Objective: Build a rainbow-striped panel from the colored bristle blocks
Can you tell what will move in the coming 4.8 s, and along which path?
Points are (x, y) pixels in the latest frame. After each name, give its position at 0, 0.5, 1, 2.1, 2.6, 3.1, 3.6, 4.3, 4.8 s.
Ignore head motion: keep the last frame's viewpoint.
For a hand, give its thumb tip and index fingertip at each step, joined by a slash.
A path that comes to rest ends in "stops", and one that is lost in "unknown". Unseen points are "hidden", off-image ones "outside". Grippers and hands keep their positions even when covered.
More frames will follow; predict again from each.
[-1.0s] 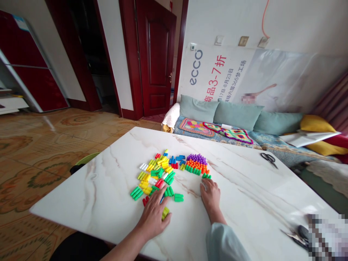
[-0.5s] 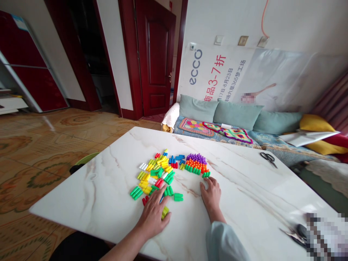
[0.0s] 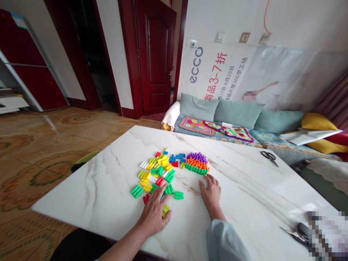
green bristle block: (170, 176) (170, 176) (170, 176) (170, 176) (170, 176) (170, 176) (170, 176) (170, 184) (171, 177)
left hand: (167, 211)/(171, 198) (169, 211)/(171, 197) (169, 211)/(171, 197) (170, 212)/(171, 198) (170, 213)/(172, 199) (165, 176)/(166, 166) (171, 183)/(175, 175) (171, 191)/(173, 183) (167, 181)/(175, 174)
right hand: (202, 181)/(204, 177) (198, 183)/(198, 177) (195, 184)/(194, 176) (192, 227)/(191, 201) (193, 238)/(185, 217) (185, 235)/(179, 221) (183, 239)/(177, 224) (181, 232)/(175, 216) (180, 209)/(176, 200)

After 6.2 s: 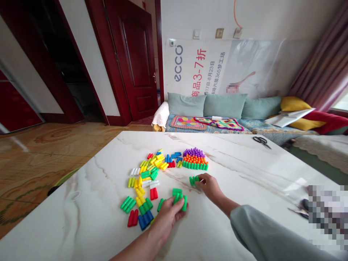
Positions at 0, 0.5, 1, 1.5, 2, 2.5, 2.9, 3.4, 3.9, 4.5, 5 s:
green bristle block: (194, 180) (193, 173) (189, 168) stops
green bristle block: (181, 202) (178, 199) (179, 200) (179, 200) (178, 195) (178, 193) (201, 176) (201, 175) (197, 169) stops
left hand: (185, 198)/(185, 199) (183, 196)/(183, 195) (184, 197)/(184, 196) (183, 196)/(183, 195) (182, 195)/(181, 193) (184, 196)/(182, 187) (181, 206)/(186, 197) (177, 216)/(183, 206) (175, 218)/(183, 207) (173, 206)/(180, 197) (152, 179)/(158, 170)
right hand: (198, 182)/(196, 181) (198, 183)/(197, 184) (196, 181)/(192, 173) (193, 183)/(189, 173) (188, 183)/(185, 182) (182, 198)/(181, 195) (204, 178)/(203, 176) (202, 186)/(202, 187) (196, 184)/(195, 176) stops

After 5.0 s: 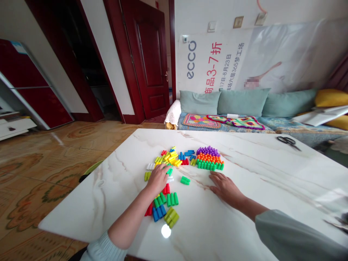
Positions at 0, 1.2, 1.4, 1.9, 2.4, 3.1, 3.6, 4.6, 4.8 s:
green bristle block: hidden (181, 164) (195, 175) (222, 175) (221, 172) (220, 167) stops
green bristle block: hidden (176, 173) (189, 187) (190, 190) (190, 191) (190, 190) (191, 191) (207, 176) (208, 175)
left hand: (167, 174)/(172, 167) (178, 167)/(178, 163) (190, 177)/(192, 173) (190, 183)/(191, 181) (191, 185)/(191, 182) (191, 186)/(191, 181) (192, 187)/(192, 183) (196, 194)/(195, 187) (198, 196)/(197, 190)
right hand: (212, 186)/(209, 177) (204, 179)/(201, 174) (195, 177)/(192, 172) (221, 178)/(219, 177) (222, 176)/(223, 179) (220, 178)/(218, 176) (218, 180)/(217, 172) (208, 179)/(206, 176) (211, 178)/(209, 174)

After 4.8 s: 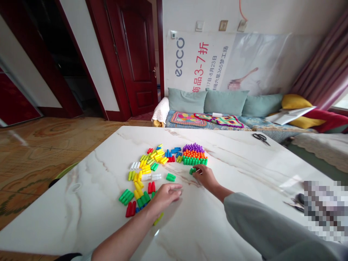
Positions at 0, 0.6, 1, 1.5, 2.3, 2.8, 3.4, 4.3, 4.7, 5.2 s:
green bristle block: (171, 177) (171, 177) (171, 178) (172, 180) (180, 187) (197, 170) (196, 174) (193, 168) (191, 165) (191, 165)
green bristle block: (193, 171) (188, 169) (186, 165) stops
green bristle block: (154, 167) (154, 167) (154, 167) (154, 167) (159, 169) (171, 183) (176, 182) (178, 184) (177, 182) (179, 176)
left hand: (182, 192)/(182, 187) (176, 185)/(178, 180) (173, 192)/(179, 184) (169, 190)/(178, 186) (164, 177)/(165, 174) (167, 184)/(177, 183) (175, 181)/(176, 177) (175, 185)/(178, 179) (174, 185)/(177, 177) (178, 181)/(176, 175)
right hand: (195, 174)/(194, 170) (191, 179)/(187, 176) (187, 179)/(186, 170) (186, 178)/(185, 168) (181, 190)/(178, 185) (197, 172)/(197, 172) (200, 173)/(202, 176) (194, 181)/(191, 174) (193, 182)/(189, 171) (178, 178)/(181, 177)

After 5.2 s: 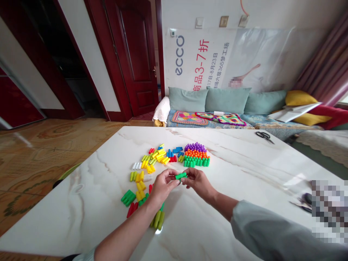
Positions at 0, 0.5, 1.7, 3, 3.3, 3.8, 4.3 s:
green bristle block: (181, 175) (202, 169) (198, 165) stops
green bristle block: (162, 207) (162, 207) (156, 205) (177, 182) (202, 168) stops
left hand: (180, 181)/(177, 175) (171, 175)/(172, 170) (151, 203)/(166, 200) (173, 187)/(179, 178) (176, 218)/(175, 217) (165, 230)/(168, 224) (188, 237)/(192, 210)
right hand: (180, 178)/(183, 176) (205, 170)/(204, 168) (200, 179)/(195, 174) (180, 186)/(179, 184) (204, 172)/(203, 171) (212, 170)/(211, 170) (207, 176)/(203, 172)

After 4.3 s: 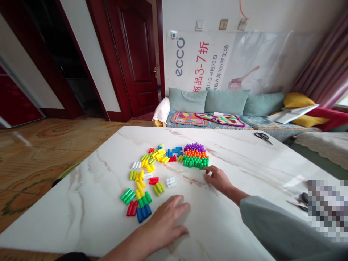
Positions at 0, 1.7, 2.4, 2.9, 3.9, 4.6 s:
green bristle block: (144, 200) (144, 200) (159, 186) (159, 181) (190, 193) (191, 202)
yellow bristle block: (140, 193) hidden (152, 187) (152, 184) (153, 186) (151, 183)
left hand: (187, 234)/(191, 208) (140, 214)/(143, 200) (152, 192)/(159, 179) (154, 186)/(154, 181) (154, 189)/(156, 182) (152, 184)/(153, 179)

